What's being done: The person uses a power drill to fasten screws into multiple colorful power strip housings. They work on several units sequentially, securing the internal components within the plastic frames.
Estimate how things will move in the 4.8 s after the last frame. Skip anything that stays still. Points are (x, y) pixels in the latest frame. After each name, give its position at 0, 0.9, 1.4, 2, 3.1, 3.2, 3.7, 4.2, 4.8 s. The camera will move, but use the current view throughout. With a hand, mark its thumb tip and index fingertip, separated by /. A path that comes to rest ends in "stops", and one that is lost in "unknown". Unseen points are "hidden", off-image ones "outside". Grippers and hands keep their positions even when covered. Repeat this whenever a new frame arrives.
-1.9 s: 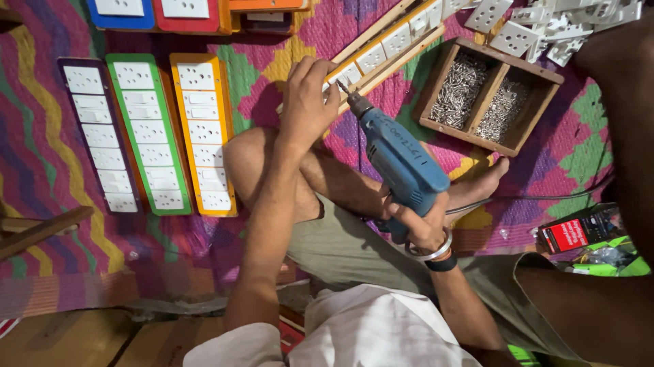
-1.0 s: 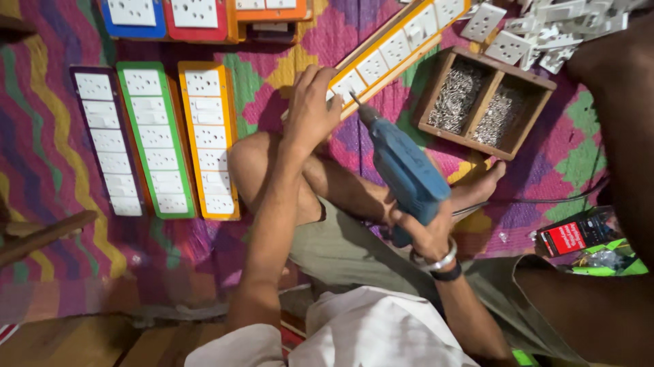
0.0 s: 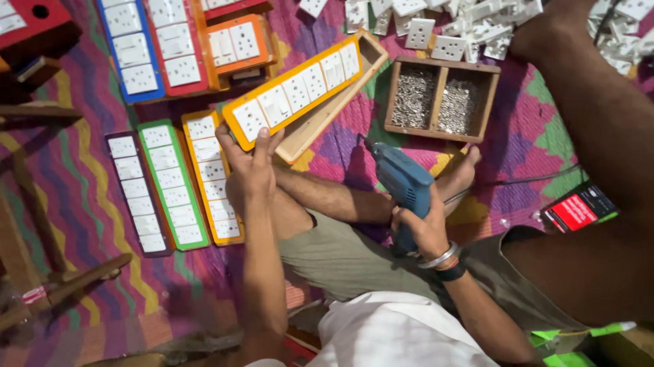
blue power drill: (403, 181) (422, 121) (420, 117) (418, 117) (405, 126) (404, 126) (396, 124) (401, 120) (399, 119)
yellow power strip faceplate with white sockets: (294, 92) (310, 99) (312, 98) (312, 98) (291, 131) (293, 128) (303, 100) stops
left hand: (264, 129)/(233, 114) (352, 62)/(345, 46) (352, 61)/(347, 43) (350, 64)/(346, 48) (331, 81)/(329, 65) (335, 82)/(330, 67) (328, 75)/(324, 56) (330, 74)/(325, 59) (328, 83)/(324, 57)
right hand: (399, 211)/(406, 179) (417, 154)/(408, 129) (417, 150)/(406, 125) (418, 154)/(403, 131) (405, 150)/(392, 154) (403, 152)/(389, 157) (396, 158)/(386, 132) (403, 154)/(387, 131) (401, 154)/(387, 137)

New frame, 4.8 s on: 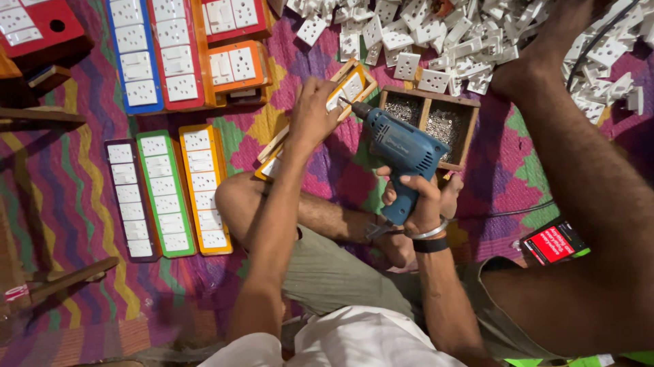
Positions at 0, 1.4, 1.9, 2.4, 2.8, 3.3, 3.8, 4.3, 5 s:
blue power drill: (405, 147) (388, 167) (386, 166) (371, 182) (372, 181) (369, 186) (358, 189) (364, 187) (351, 196)
left hand: (337, 110)/(334, 85) (320, 126)/(318, 110) (318, 130)/(316, 113) (305, 146)/(301, 129) (306, 149)/(301, 133) (298, 161)/(296, 135) (295, 157)/(290, 143) (296, 158)/(291, 145) (290, 165)/(283, 151)
right hand: (406, 180)/(392, 163) (390, 200)/(377, 173) (389, 200)/(379, 180) (373, 218)/(362, 189) (376, 216)/(365, 191) (370, 222)/(360, 197) (363, 225)/(351, 204) (368, 221)/(357, 205) (356, 233)/(344, 206)

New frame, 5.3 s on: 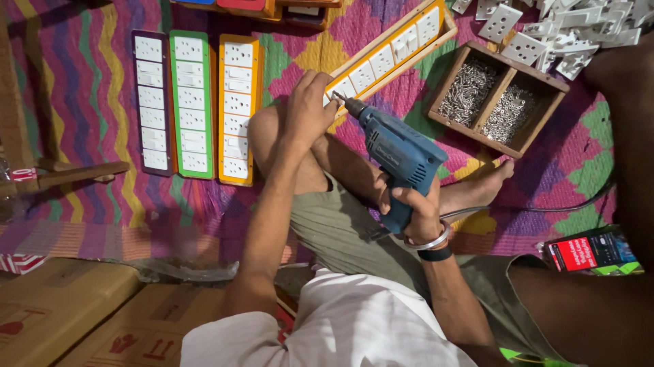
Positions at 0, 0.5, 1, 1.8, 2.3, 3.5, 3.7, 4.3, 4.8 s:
blue power drill: (402, 151) (394, 156) (383, 156) (425, 160) (449, 169) (441, 171) (437, 170) (442, 167) (443, 167)
yellow power strip faceplate with white sockets: (373, 69) (373, 67) (376, 67) (364, 58) (364, 50) (163, 68) (178, 58) (172, 52) (166, 45)
long wooden power strip housing: (379, 75) (379, 75) (379, 75) (379, 75) (379, 69) (167, 86) (173, 44) (170, 35) (166, 26)
long red power strip with white sockets: (241, 4) (241, 4) (241, 4) (241, 4) (241, 4) (241, 4) (241, 4) (241, 4) outside
left hand: (333, 101)/(329, 82) (328, 108)/(329, 78) (323, 107)/(317, 85) (308, 90)/(303, 81) (327, 96)/(310, 71) (162, 91)/(152, 41) (181, 67)/(176, 37) unknown
right hand: (400, 193)/(388, 163) (390, 199)/(386, 160) (383, 200)/(384, 156) (416, 201)/(413, 171) (438, 202)/(440, 175) (432, 198)/(433, 176) (427, 198)/(430, 176) (434, 197)/(431, 180) (434, 192)/(431, 178)

